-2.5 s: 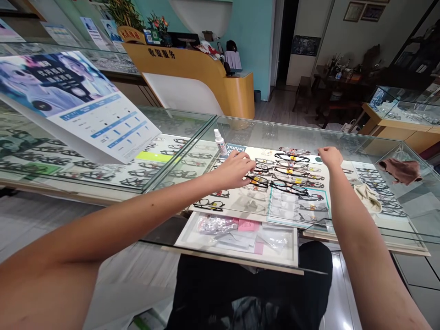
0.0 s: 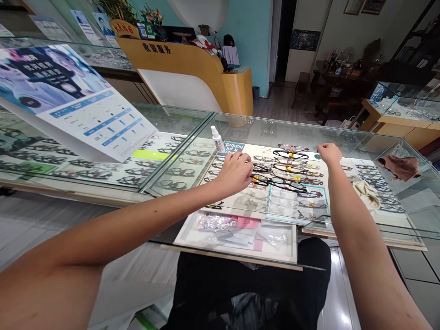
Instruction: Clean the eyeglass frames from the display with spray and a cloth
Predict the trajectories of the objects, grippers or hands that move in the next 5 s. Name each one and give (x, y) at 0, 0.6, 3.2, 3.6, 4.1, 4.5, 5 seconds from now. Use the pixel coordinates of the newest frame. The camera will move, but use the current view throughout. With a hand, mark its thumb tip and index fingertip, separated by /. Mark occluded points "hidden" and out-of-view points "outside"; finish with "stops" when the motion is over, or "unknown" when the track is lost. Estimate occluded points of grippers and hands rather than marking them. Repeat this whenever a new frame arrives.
bunch of black eyeglass frames with yellow tags: (258, 174) (256, 174) (248, 171) stops
bunch of thin metal eyeglass frames: hidden hidden hidden (267, 229) (284, 243) (261, 154) (260, 154)

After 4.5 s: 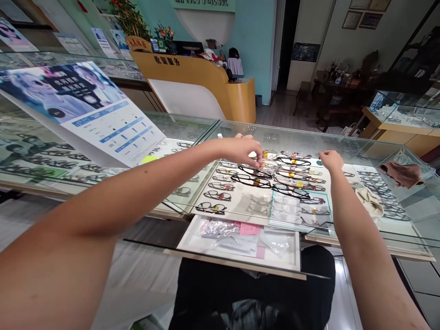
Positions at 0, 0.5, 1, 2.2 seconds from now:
left hand: (261, 168)/(255, 167) (261, 168)/(256, 166) (259, 167)/(255, 166) (199, 163)/(199, 165)
right hand: (321, 155)/(319, 160) (320, 154)/(319, 160) (320, 154)/(318, 160) (328, 124)/(326, 141)

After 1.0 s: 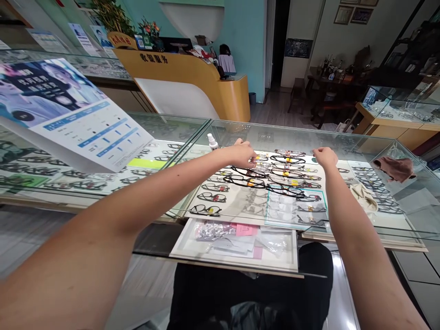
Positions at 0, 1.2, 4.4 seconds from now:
left hand: (254, 166)/(250, 166) (190, 165)/(191, 167) (202, 146)/(191, 144)
right hand: (315, 151)/(314, 157) (322, 121)/(320, 138) unknown

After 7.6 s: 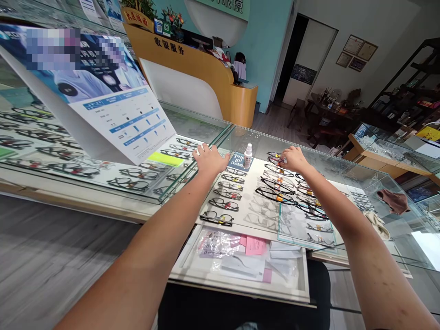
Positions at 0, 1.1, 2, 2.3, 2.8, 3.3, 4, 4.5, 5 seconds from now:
dark eyeglass frames with red tag: (277, 160) (284, 157) (283, 146) (284, 145) (278, 162) stops
thin dark eyeglass frames with yellow tag: (277, 155) (280, 154) (280, 145) (275, 148) (276, 149) (276, 149) (276, 150) (276, 150) (279, 147)
right hand: (280, 163)/(282, 163) (285, 157)/(288, 158) (284, 144)/(288, 148) (284, 145)/(288, 149) (279, 164)/(281, 161) (280, 164)/(280, 158) (281, 158)/(280, 160) (276, 144)/(274, 146) (282, 147)/(282, 149)

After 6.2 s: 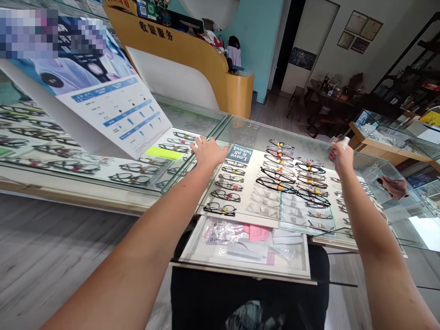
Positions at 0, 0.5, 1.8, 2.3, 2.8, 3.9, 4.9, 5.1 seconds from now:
white spray bottle: (342, 147) (353, 166) (350, 162) hidden hidden (348, 163) stops
bunch of black eyeglass frames with red and yellow tags: (222, 203) (222, 203) (223, 204) (225, 202) (247, 234) (237, 168) stops
left hand: (225, 145)/(211, 140) (223, 145)/(223, 143) (215, 207)/(215, 207) (218, 205)/(215, 206) (237, 239)/(237, 238) (230, 169)/(230, 169) (243, 203)/(239, 206) (242, 255)/(238, 258)
right hand: (320, 140)/(328, 144) (344, 162)/(348, 163) (340, 161)/(346, 162) unknown

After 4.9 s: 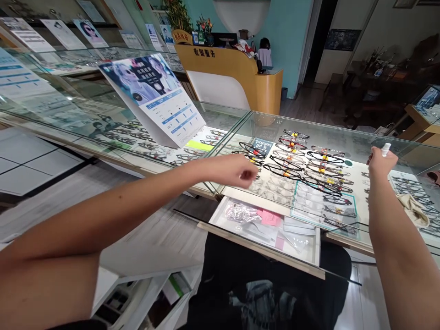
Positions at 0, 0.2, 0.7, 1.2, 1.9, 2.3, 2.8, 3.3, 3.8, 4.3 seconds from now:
bunch of thin eyeglass frames with red and yellow tags: (250, 171) (250, 171) (250, 173) (251, 174) (255, 190) (265, 215) (290, 222) (263, 134) (262, 136) (261, 137)
left hand: (248, 183)/(244, 185) (246, 228)/(242, 229) unknown

